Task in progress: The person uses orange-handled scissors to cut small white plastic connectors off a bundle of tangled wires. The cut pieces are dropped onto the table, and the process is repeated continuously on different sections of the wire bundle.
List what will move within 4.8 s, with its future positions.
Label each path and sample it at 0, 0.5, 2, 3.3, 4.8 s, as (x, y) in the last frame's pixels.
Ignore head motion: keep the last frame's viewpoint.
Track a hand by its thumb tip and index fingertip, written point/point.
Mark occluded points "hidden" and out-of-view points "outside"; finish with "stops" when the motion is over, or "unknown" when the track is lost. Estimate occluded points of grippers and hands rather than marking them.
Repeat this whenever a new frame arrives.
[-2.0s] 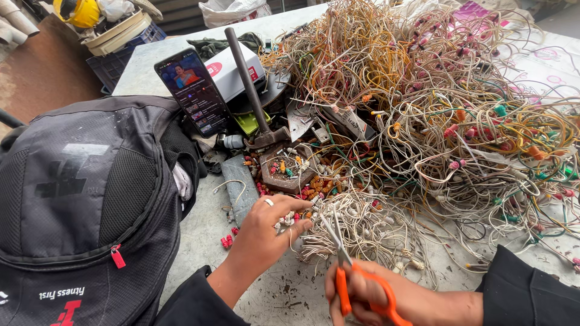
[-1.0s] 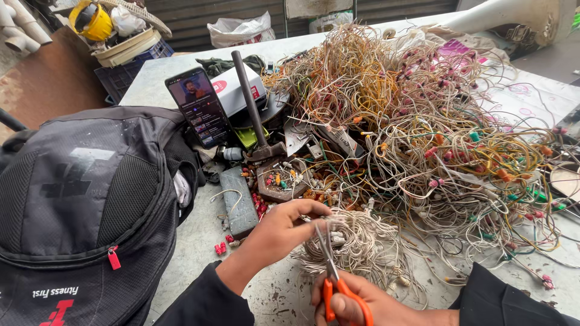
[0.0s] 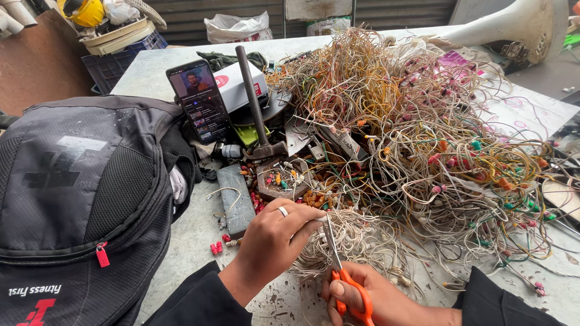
left hand: (320, 223)/(320, 214) (316, 219)/(314, 209) (321, 245)/(312, 235) (326, 247)/(328, 240) (315, 227)/(306, 221)
right hand: (332, 286)/(327, 296) (334, 288)/(330, 298) (337, 272)/(331, 282) (337, 283)/(333, 291) (340, 281)/(325, 284)

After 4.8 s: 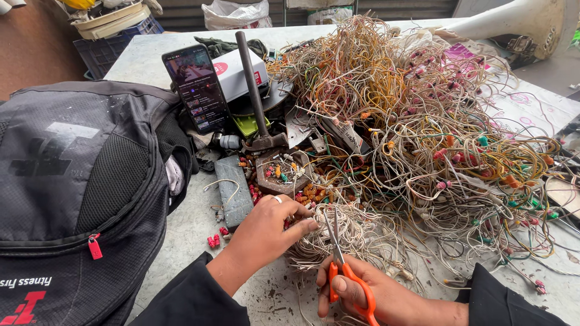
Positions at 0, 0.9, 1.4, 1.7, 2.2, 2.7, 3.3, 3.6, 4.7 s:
orange-handled scissors: (343, 267) (342, 267) (345, 265) (351, 268) (344, 265) (359, 260) (348, 273) (352, 271) (355, 270)
bundle of tangled white wires: (343, 235) (340, 233) (352, 236) (360, 235) (352, 236) (356, 236) (358, 236) (362, 236) (340, 243)
left hand: (314, 225)/(304, 218) (314, 214)/(314, 205) (326, 234)/(324, 228) (332, 244)/(332, 233) (330, 236)/(329, 226) (330, 239)/(331, 230) (325, 237)/(330, 230) (332, 248)/(340, 239) (306, 239)/(297, 233)
right hand: (339, 279)/(322, 282) (347, 284)/(325, 287) (362, 276)/(324, 287) (366, 288)/(324, 283) (338, 275)/(344, 292) (385, 272)/(337, 289) (381, 283)/(332, 309) (388, 280)/(327, 305) (365, 288)/(339, 294)

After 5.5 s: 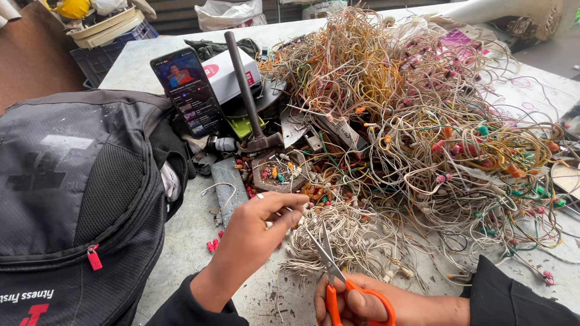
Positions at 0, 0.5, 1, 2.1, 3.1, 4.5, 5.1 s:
orange-handled scissors: (337, 279) (337, 286) (340, 292) (348, 267) (360, 237) (337, 270) (333, 279)
bundle of tangled white wires: (335, 235) (337, 237) (361, 233) (369, 232) (352, 233) (351, 234) (346, 235)
left hand: (295, 217)/(303, 203) (300, 238)/(301, 217) (324, 234)/(326, 230) (331, 245)/(334, 234) (301, 213)/(303, 182) (304, 228)/(314, 219) (306, 221)/(309, 210)
right hand: (358, 294)/(323, 314) (356, 307)/(323, 319) outside/(323, 320) (366, 289)/(324, 285) (365, 237)/(331, 213) (341, 282)/(320, 294) (334, 294)/(320, 306)

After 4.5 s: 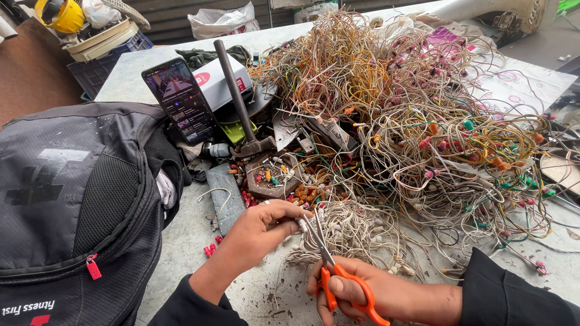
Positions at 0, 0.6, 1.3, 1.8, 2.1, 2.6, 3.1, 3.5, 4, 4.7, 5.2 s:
orange-handled scissors: (330, 266) (326, 276) (331, 265) (330, 265) (331, 268) (338, 253) (341, 248) (344, 243) (324, 278) (335, 265) (338, 255)
left hand: (297, 228)/(306, 218) (297, 220)/(301, 209) (310, 236)/(316, 226) (311, 238)/(316, 227) (312, 238)/(317, 228) (294, 217)/(300, 204) (296, 242)/(296, 227) (293, 251)/(290, 239) (291, 226)/(298, 216) (315, 247)/(320, 240) (316, 240)/(321, 234)
right hand: (333, 278)/(315, 291) (327, 290)/(315, 303) (350, 265)/(318, 298) (334, 274)/(323, 295) (332, 283)/(324, 295) (329, 260)/(327, 276) (331, 257)/(323, 269) (338, 249)/(317, 259) (328, 295)/(316, 316) (370, 264)/(317, 305) (340, 260)/(337, 288)

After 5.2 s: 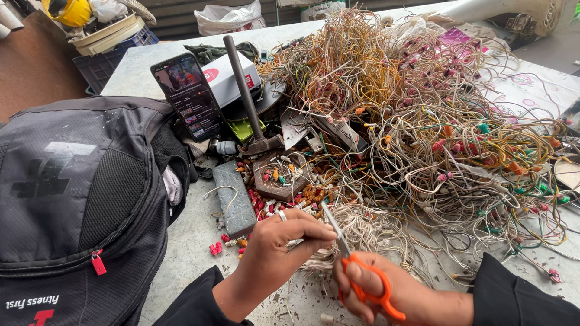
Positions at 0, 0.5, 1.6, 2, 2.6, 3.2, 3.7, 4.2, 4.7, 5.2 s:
orange-handled scissors: (348, 257) (350, 244) (337, 277) (339, 268) (339, 268) (377, 237) (352, 301) (342, 266) (343, 267) (343, 273)
bundle of tangled white wires: (352, 233) (350, 231) (349, 233) (354, 233) (345, 231) (340, 231) (351, 211) (345, 219) (346, 223) (355, 227)
left hand: (327, 242)/(332, 235) (298, 268)/(300, 240) (308, 222)/(310, 211) (323, 247)/(328, 234) (322, 242)/(327, 229) (321, 275)/(315, 214) (312, 244)/(310, 244) (320, 233)/(320, 201) (303, 214)/(301, 207) (318, 231)/(320, 221)
right hand: (350, 263)/(346, 290) (350, 243)/(319, 252) (358, 291)/(322, 311) (359, 273)/(321, 304) (348, 287)/(333, 304) (388, 249)/(357, 259) outside/(343, 320) (342, 286)/(329, 292) (359, 288)/(324, 298) (375, 288)/(330, 314)

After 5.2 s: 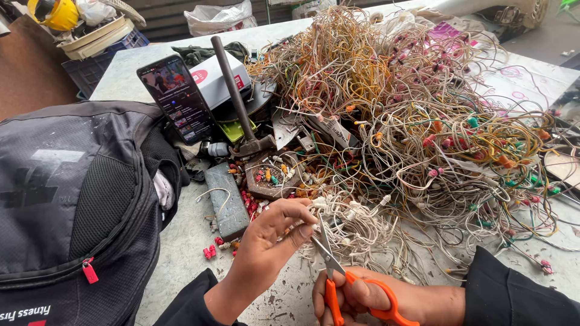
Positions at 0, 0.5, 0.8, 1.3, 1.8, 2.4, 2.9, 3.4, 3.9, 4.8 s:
bundle of tangled white wires: (346, 225) (343, 222) (337, 218) (348, 223) (354, 220) (352, 217) (353, 216) (345, 218) (340, 219) (344, 223)
left hand: (310, 230)/(312, 220) (309, 224)/(305, 214) (300, 214)/(295, 202) (316, 237)/(312, 224) (315, 242)/(316, 235) (321, 246)/(325, 239) (321, 241)/(317, 225) (309, 230)/(305, 220) (295, 222)/(295, 212) (324, 246)/(320, 236)
right hand: (366, 284)/(324, 311) (343, 287)/(322, 299) (344, 284)/(322, 300) (364, 292)/(330, 305) (352, 301)/(322, 289) (353, 298)/(325, 281) (336, 300)/(324, 282) (332, 312)/(320, 284) (331, 309)/(322, 290) (351, 293)/(329, 289)

